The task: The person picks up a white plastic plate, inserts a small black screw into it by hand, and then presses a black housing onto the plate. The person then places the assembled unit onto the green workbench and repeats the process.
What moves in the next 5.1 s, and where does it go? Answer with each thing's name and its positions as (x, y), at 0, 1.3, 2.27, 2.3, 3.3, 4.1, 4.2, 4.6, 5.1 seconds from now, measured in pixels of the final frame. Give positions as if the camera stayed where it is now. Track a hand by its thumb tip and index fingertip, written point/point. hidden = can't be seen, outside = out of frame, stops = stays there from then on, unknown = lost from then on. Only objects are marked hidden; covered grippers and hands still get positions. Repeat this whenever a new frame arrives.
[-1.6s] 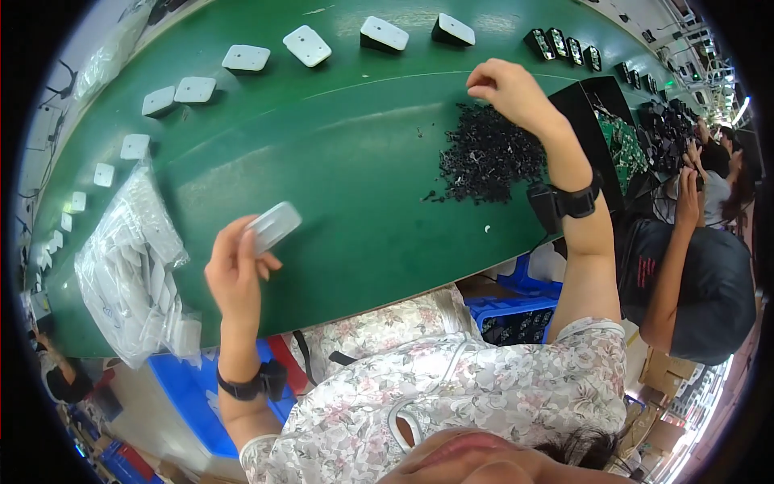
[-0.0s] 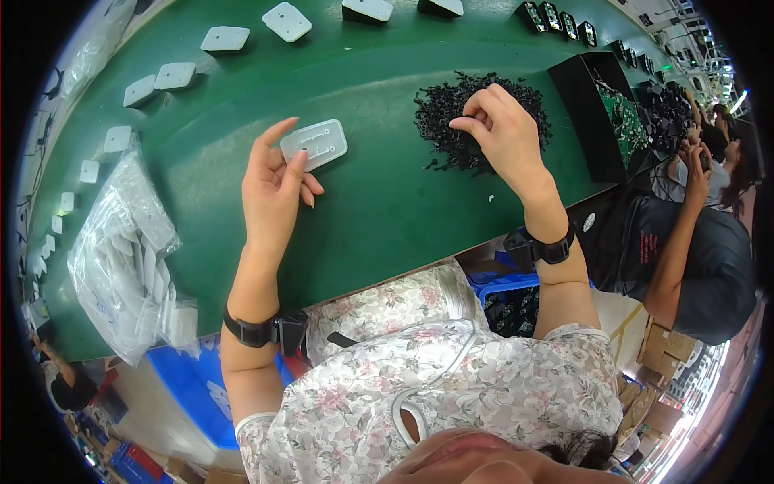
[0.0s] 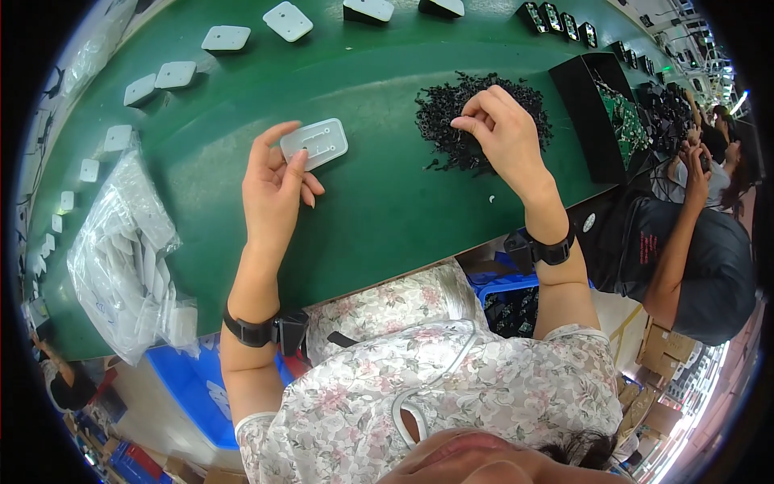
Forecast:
white plastic plate: (314, 144) (319, 158) (321, 143) (321, 143) (251, 186) (296, 187) (291, 195) (296, 191) (302, 186)
black housing with circuit board: (531, 17) (531, 17) (531, 17) (531, 17) (509, 11) (346, 124) (322, 154) (302, 193) (306, 165)
small black screw: hidden (336, 151) (329, 152) (328, 153) (245, 184) (303, 182) (303, 184) hidden hidden
left hand: (302, 151)/(300, 124) (323, 161)/(326, 150) (328, 161)/(322, 158) (326, 160)/(321, 158) (233, 163)/(229, 153) (291, 202)/(282, 169) (285, 206)/(274, 169) (270, 219)/(282, 180) (301, 193)/(278, 157)
right hand: (463, 118)/(471, 114) (345, 154)/(341, 141) (337, 158)/(347, 151) (338, 161)/(348, 151) (492, 2)/outside (364, 134)/(345, 108) (347, 159)/(324, 131) (325, 192)/(292, 176) (313, 163)/(298, 142)

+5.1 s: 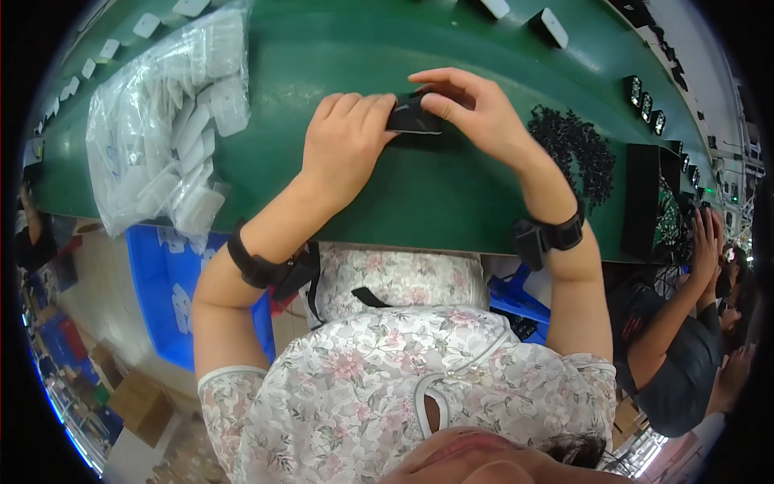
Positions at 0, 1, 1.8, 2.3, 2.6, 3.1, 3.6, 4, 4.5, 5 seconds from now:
white plastic plate: (414, 132) (577, 51) (578, 39) stops
white plastic plate: hidden hidden (206, 116) (311, 72) (455, 105) (462, 108) (459, 111) (465, 105) (449, 96) (457, 109)
black housing with circuit board: (414, 115) (565, 54) (542, 35) stops
small black screw: hidden hidden hidden hidden hidden (467, 125) (465, 114) (458, 115) (457, 110) (455, 105)
left hand: (390, 138)/(388, 93) (194, 128)/(192, 99) (193, 107)/(186, 100) (287, 75)/(288, 52) (442, 94)/(453, 89) (447, 122)/(471, 101) (451, 116)/(461, 106) (445, 114)/(452, 108) (437, 109)/(435, 108) (441, 108)/(434, 110)
right hand: (426, 117)/(414, 90) (567, 45)/(565, 32) (580, 126)/(584, 118) (584, 107)/(589, 108) (521, 95)/(513, 84) (477, 118)/(486, 95) (475, 122)/(478, 117) (471, 119)/(479, 118) (448, 106)/(461, 108) (463, 115)/(488, 106)

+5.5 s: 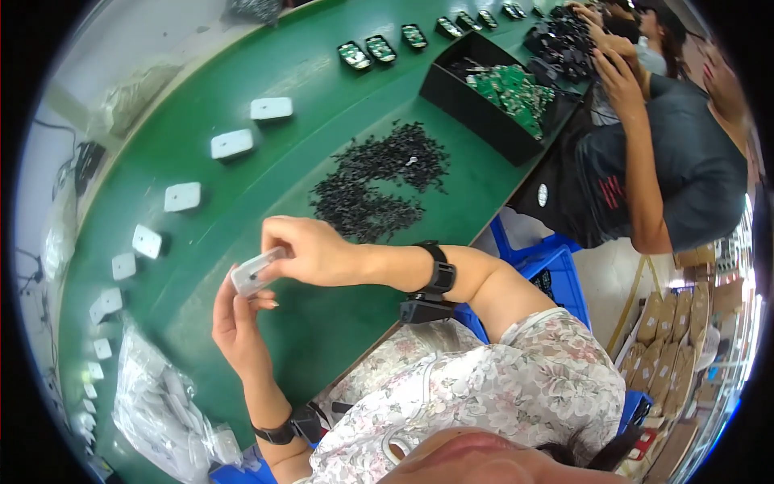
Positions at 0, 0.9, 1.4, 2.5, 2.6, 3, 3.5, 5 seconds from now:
white plastic plate: (259, 271) (224, 307) (264, 302) (260, 298) (260, 298) (256, 293) (336, 73) (277, 121)
black housing with circuit board: (381, 48) (280, 154) (266, 270) (266, 294) (250, 288) (240, 275) (343, 83) (276, 133)
small black screw: (254, 276) (225, 304) (267, 295) hidden hidden hidden hidden hidden
left hand: (236, 292)/(240, 277) (239, 308)/(206, 293) (255, 319)/(233, 295) (270, 315)/(251, 292) (264, 308)/(243, 292) (275, 305)/(271, 288) (188, 390)/(169, 384) (262, 280)/(258, 272)
right hand: (267, 284)/(273, 258) (283, 167)/(272, 135) (288, 269)/(262, 255) (278, 279)/(249, 271) (262, 278)/(243, 258) (264, 272)/(245, 242) (336, 68)/(330, 56) (351, 140)/(353, 133)

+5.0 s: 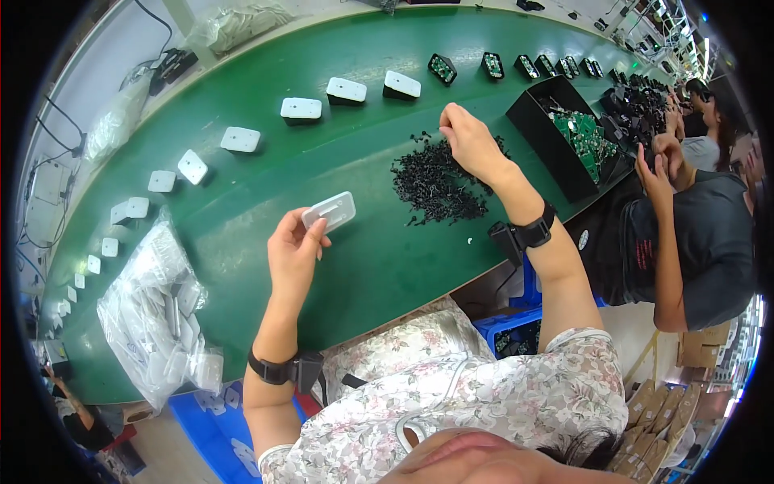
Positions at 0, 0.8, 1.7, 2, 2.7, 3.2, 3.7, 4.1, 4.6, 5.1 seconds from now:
white plastic plate: (329, 213) (315, 216) (315, 213) (317, 209) (313, 212) (324, 212) (271, 239) (271, 228) (299, 246) (293, 269)
black housing with circuit board: (441, 69) (441, 69) (441, 69) (441, 69) (441, 69) (441, 69) (422, 77) (342, 191) (354, 228) (306, 249)
small black screw: hidden (327, 211) (327, 213) (325, 212) (323, 218) (320, 219) (266, 241) (283, 241) (309, 240) hidden
left hand: (321, 218)/(319, 211) (313, 223)/(315, 209) (320, 220)/(316, 205) (321, 225)/(324, 214) (318, 223)/(317, 224) (300, 221)/(307, 212) (248, 225)/(251, 222) (285, 243)/(255, 217) (297, 259)/(286, 229) (283, 265)/(285, 231)
right hand: (440, 128)/(445, 123) (337, 209)/(322, 203) (341, 213)/(341, 206) (342, 212)/(343, 208) (336, 210)/(347, 190) (332, 217)/(341, 192) (404, 69)/(419, 59) (374, 192)/(334, 179) (374, 241)/(355, 226) (338, 246)/(313, 234)

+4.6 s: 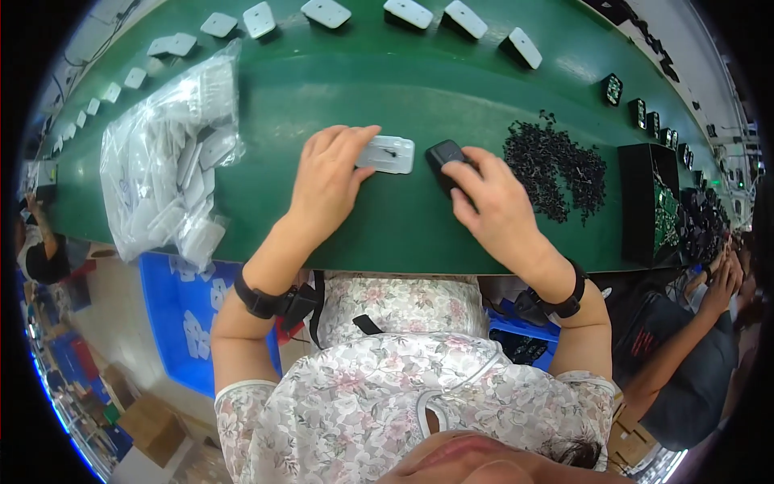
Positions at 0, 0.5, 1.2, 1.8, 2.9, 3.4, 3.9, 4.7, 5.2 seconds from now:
white plastic plate: (386, 154) (369, 176) (391, 159) (413, 143) (572, 66) (568, 55) stops
white plastic plate: hidden hidden hidden hidden (202, 164) (302, 118) (431, 122) (433, 142) (437, 130)
black housing with circuit board: (449, 166) (390, 161) (391, 158) (404, 116) (559, 67) (556, 59) stops
left hand: (364, 166)/(373, 128) (347, 165)/(375, 130) (354, 184)/(386, 149) (403, 158)/(415, 152) (192, 162)/(181, 149) (289, 134)/(282, 110) (416, 126)/(421, 103) (426, 137)/(438, 128) (424, 133)/(424, 108)
right hand: (459, 190)/(451, 164) (423, 175)/(409, 149) (433, 173)/(403, 153) (428, 144)/(430, 101) (567, 62)/(565, 57) (527, 145)/(538, 135) (523, 134)/(538, 136) (447, 136)/(452, 137) (453, 146)/(456, 142)

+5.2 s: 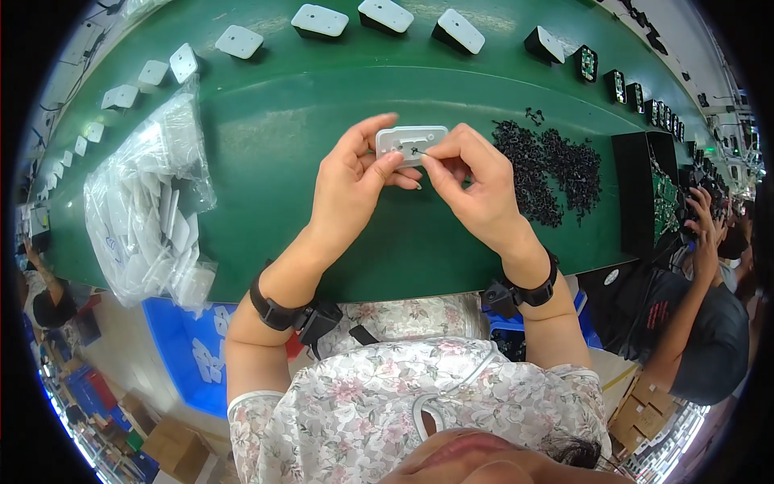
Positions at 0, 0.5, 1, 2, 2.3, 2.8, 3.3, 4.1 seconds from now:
white plastic plate: (411, 145) (416, 146) (413, 149) (407, 141) (417, 156) (333, 144) (323, 147) (340, 183)
black housing with circuit board: (587, 63) (587, 63) (587, 63) (587, 63) (587, 63) (558, 71) (506, 89) (350, 170)
small black screw: (416, 150) (408, 156) (407, 154) (406, 152) (379, 149) (347, 147) (320, 146) hidden
left hand: (398, 150)/(396, 121) (406, 161)/(403, 155) (400, 156)/(401, 157) (398, 156)/(398, 156) (404, 162)/(404, 162) (311, 120)/(319, 116) (335, 155)/(300, 121) (310, 183)/(335, 146)
right hand: (429, 161)/(433, 157) (419, 158)/(426, 156) (421, 161)/(430, 140) (419, 161)/(434, 154) (421, 164)/(437, 150) (531, 36)/(554, 33) (510, 98)/(515, 65) (377, 174)/(356, 146)

